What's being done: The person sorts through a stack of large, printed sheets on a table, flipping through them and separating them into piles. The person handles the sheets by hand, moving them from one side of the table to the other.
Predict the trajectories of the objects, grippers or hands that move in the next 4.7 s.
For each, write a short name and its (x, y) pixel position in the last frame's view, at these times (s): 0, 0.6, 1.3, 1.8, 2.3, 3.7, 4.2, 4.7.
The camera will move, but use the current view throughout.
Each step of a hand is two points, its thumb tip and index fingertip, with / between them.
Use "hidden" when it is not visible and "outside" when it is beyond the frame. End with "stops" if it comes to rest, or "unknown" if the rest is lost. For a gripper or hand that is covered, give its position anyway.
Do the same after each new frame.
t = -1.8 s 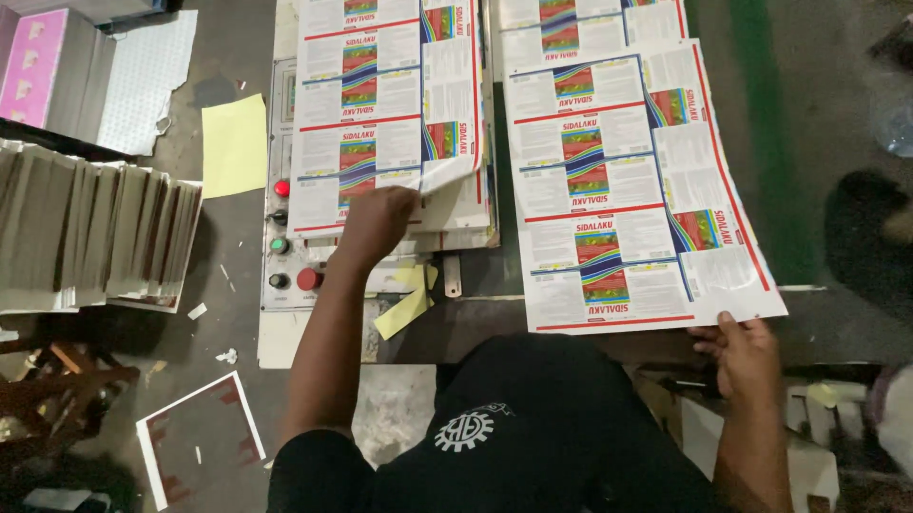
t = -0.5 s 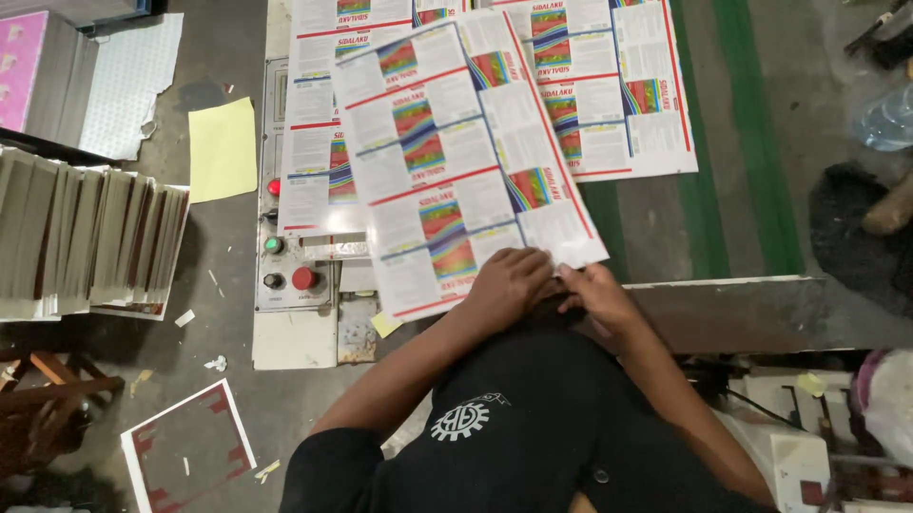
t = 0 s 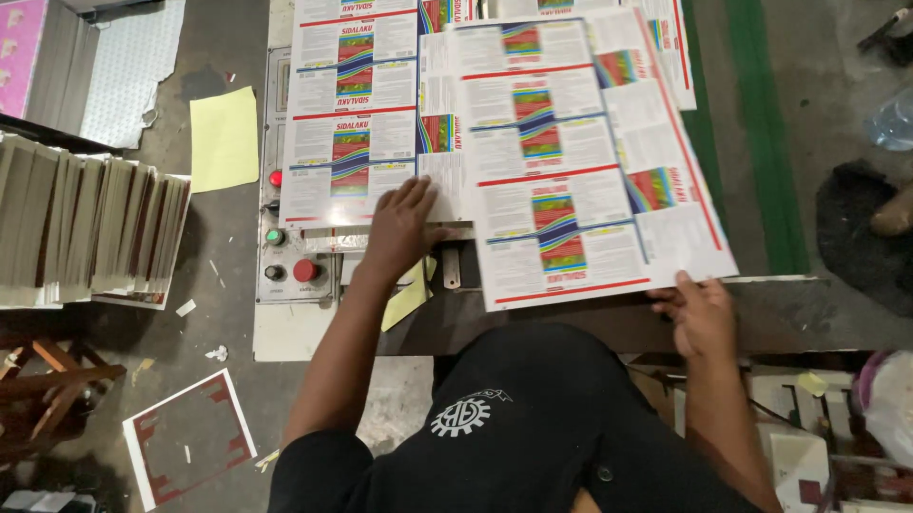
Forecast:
printed label sheet: (582, 157) (621, 171) (607, 95) (607, 95) hidden hidden hidden hidden
printed label sheet: (374, 103) (380, 97) (383, 118) (458, 148) (566, 155) (601, 91) stops
printed label sheet: hidden hidden hidden hidden (397, 151) (400, 132) (472, 161) (583, 163)
left hand: (447, 224)/(435, 193) (410, 187)/(407, 187) (423, 204)/(420, 201) (547, 270)/(547, 248) (478, 236)/(465, 206) (423, 226)/(421, 217) (540, 278)/(540, 255) (445, 223)/(429, 181)
right hand: (680, 274)/(674, 271) (704, 304)/(700, 299) (665, 264)/(670, 247) (558, 248)/(545, 251) (682, 256)/(684, 244) (660, 246)/(661, 232) (573, 260)/(565, 254) (685, 278)/(679, 275)

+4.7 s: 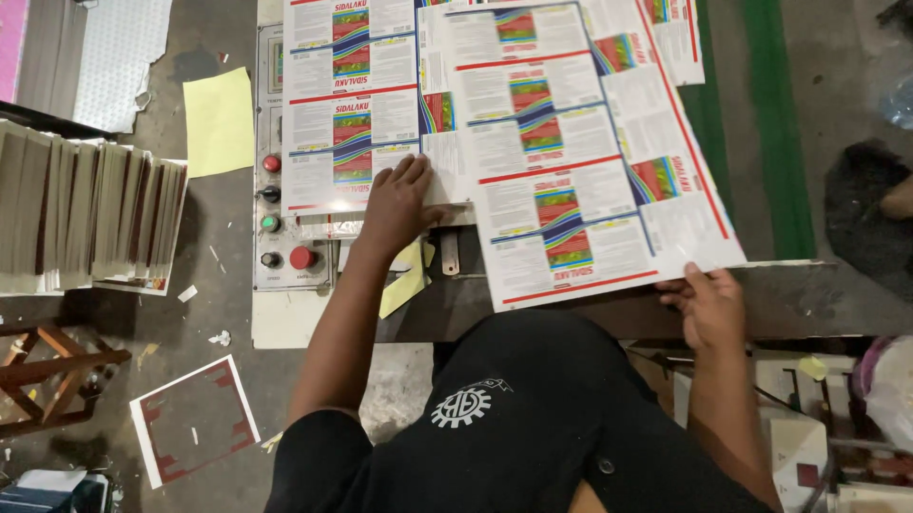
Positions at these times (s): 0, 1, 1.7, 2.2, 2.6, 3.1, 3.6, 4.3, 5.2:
printed label sheet: (585, 150) (610, 133) (676, 42) (676, 42) (676, 42) hidden hidden hidden hidden
printed label sheet: (371, 93) (389, 108) (466, 149) (595, 157) (625, 171) (613, 157) (592, 98) stops
printed label sheet: hidden hidden (313, 98) (313, 98) (385, 98) (389, 106) (385, 120) (520, 142) (616, 159)
printed label sheet: hidden hidden hidden hidden hidden hidden hidden (343, 83) (366, 72)
left hand: (444, 210)/(427, 168) (432, 186)/(431, 183) (559, 281)/(560, 257) (454, 204)/(438, 168) (424, 180)/(426, 172) (429, 186)/(429, 186) (454, 207)/(451, 205) (466, 202)/(463, 197) (410, 158)/(410, 158)
right hand: (689, 266)/(684, 263) (685, 243)/(683, 236) (582, 258)/(572, 252) (692, 274)/(688, 263) (715, 296)/(711, 287) (696, 283)/(692, 272) (660, 247)/(665, 230) (648, 251)/(640, 245) (717, 293)/(711, 285)

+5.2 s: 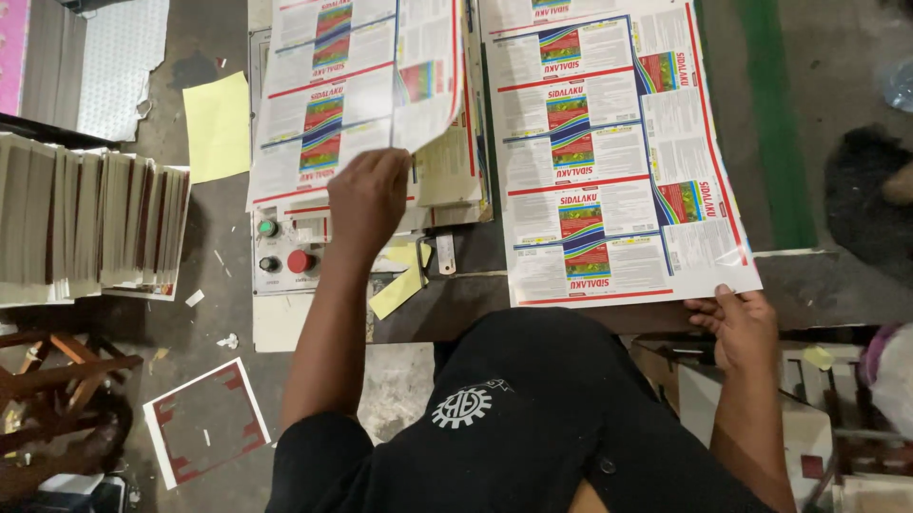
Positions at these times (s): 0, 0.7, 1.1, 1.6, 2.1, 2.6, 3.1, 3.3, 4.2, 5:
printed label sheet: (611, 160) (597, 73) (597, 73) (597, 73) (597, 73) hidden hidden hidden hidden hidden
printed label sheet: (359, 78) (400, 128) (454, 155) (591, 145) (624, 158) (615, 146) (614, 78) (614, 78) (614, 78) hidden
printed label sheet: hidden (288, 112) (288, 112) (288, 112) (374, 93) (378, 89) (366, 84) (433, 124) (625, 158) (619, 142)
printed label sheet: hidden hidden hidden hidden hidden hidden hidden (303, 107) (303, 107) (378, 89)
left hand: (406, 162)/(406, 162) (473, 218)/(470, 214) (560, 266)/(553, 253) (453, 196)/(444, 167) (429, 173)/(431, 167) (416, 149)/(407, 151) (414, 171)/(414, 168) (526, 236)/(524, 230) (446, 208)/(440, 176) (416, 173)/(418, 174)
right hand: (721, 287)/(715, 280) (660, 250)/(661, 233) (586, 254)/(574, 256) (711, 258)/(704, 250) (739, 285)/(731, 277) (709, 265)/(702, 258) (678, 250)/(681, 232) (598, 251)/(591, 232) (725, 270)/(721, 261) (705, 251)/(699, 242)

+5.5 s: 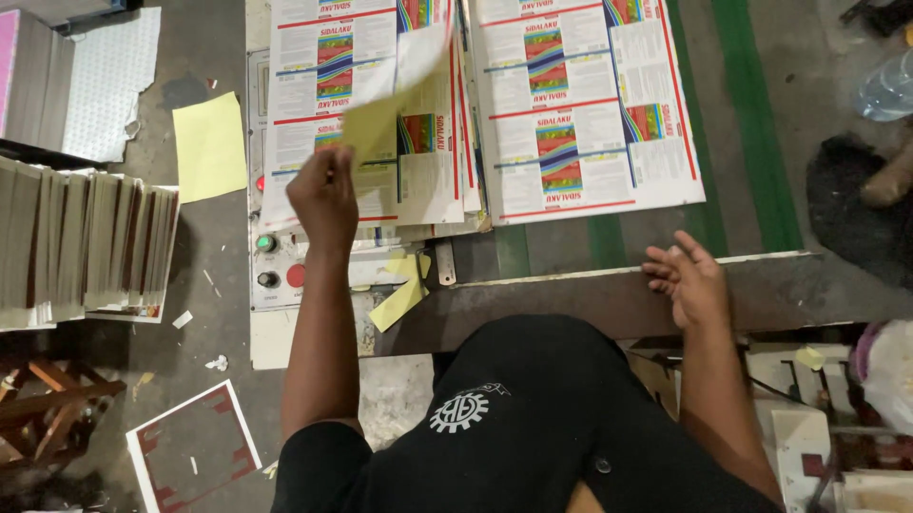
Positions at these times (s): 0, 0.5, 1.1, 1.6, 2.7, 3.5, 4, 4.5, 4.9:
printed label sheet: (364, 64) (435, 155) (584, 158) (605, 166) (598, 54) (598, 54) hidden hidden hidden
printed label sheet: (385, 164) (385, 164) (385, 164) (371, 105) (464, 153) (607, 172) (608, 163) (595, 122) (639, 62)
printed label sheet: hidden hidden hidden hidden (305, 113) (354, 108) (388, 116) (396, 124) (454, 149)
left hand: (361, 156)/(356, 165) (549, 267)/(550, 246) (448, 228)/(435, 192) (414, 192)/(411, 194) (543, 272)/(535, 255) (409, 197)/(410, 197) (421, 200)/(418, 201) (430, 209)/(428, 209) (520, 251)/(519, 243)
right hand: (674, 249)/(681, 233) (566, 253)/(552, 248) (692, 271)/(687, 261) (710, 290)/(705, 279) (586, 258)/(575, 255) (720, 285)/(718, 273) (701, 284)/(697, 275) (679, 224)/(676, 216) (586, 260)/(578, 242)

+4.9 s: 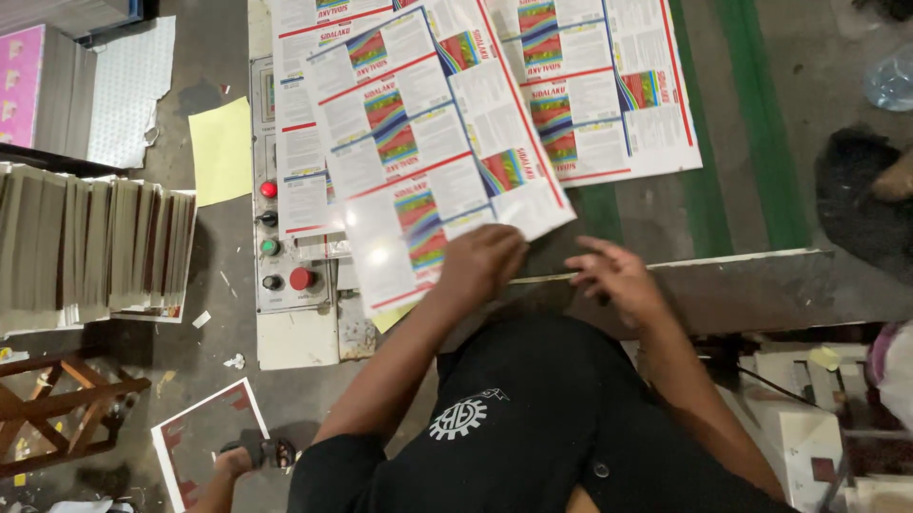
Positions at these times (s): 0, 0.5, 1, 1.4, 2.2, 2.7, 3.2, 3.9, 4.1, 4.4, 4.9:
printed label sheet: (431, 154) (527, 157) (617, 161) (607, 162) (602, 64) (602, 64) (602, 64) hidden hidden hidden hidden
printed label sheet: (300, 128) (300, 128) (373, 112) (368, 108) (403, 138) (480, 153) (596, 162) (599, 150) (589, 136) (586, 66) (586, 66)
printed label sheet: hidden hidden hidden hidden (306, 121) (306, 121) (306, 121) (382, 123) (382, 134) (380, 133) (460, 163)
left hand: (521, 251)/(519, 243) (475, 224)/(474, 214) (430, 211)/(425, 194) (414, 183)/(412, 182) (491, 241)/(490, 235) (510, 247)/(510, 237) (437, 221)/(429, 196) (429, 198)/(429, 198) (440, 209)/(437, 208) (452, 222)/(451, 215) (553, 267)/(552, 252)
right hand: (591, 258)/(584, 240) (649, 249)/(644, 243) (724, 280)/(718, 274) (711, 283)/(707, 278) (624, 254)/(620, 236) (619, 253)/(607, 249) (711, 276)/(704, 269) (707, 270)/(702, 262) (694, 230)/(688, 223) (675, 232)/(680, 217) (599, 251)/(587, 251)

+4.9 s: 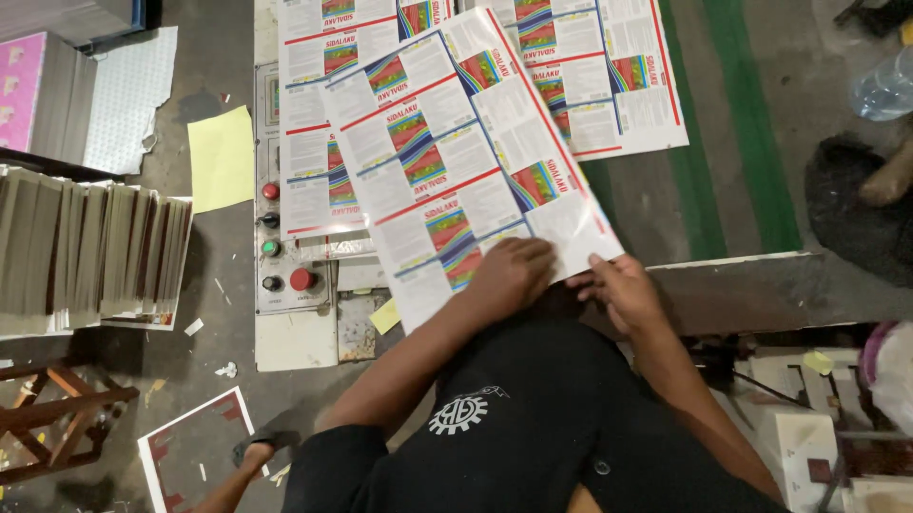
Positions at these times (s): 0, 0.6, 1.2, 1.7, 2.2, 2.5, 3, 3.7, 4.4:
printed label sheet: (464, 168) (597, 170) (602, 165) (617, 61) (617, 61) (617, 61) (617, 61) hidden hidden
printed label sheet: (311, 125) (311, 125) (367, 106) (381, 133) (459, 162) (511, 168) (603, 166) (600, 148) (603, 45)
printed label sheet: hidden hidden hidden hidden (332, 113) (332, 113) (332, 113) (392, 100) (456, 152)
left hand: (548, 273)/(548, 257) (445, 221)/(435, 198) (414, 178)/(410, 180) (437, 212)/(432, 213) (562, 279)/(558, 263) (479, 225)/(477, 221) (437, 215)/(426, 192) (410, 175)/(403, 178) (538, 268)/(531, 258)
right hand: (593, 258)/(581, 258) (715, 281)/(709, 274) (710, 283)/(705, 276) (681, 248)/(685, 232) (579, 264)/(565, 265) (645, 254)/(637, 248) (718, 280)/(712, 271) (692, 255)/(688, 249) (583, 263)/(573, 249)

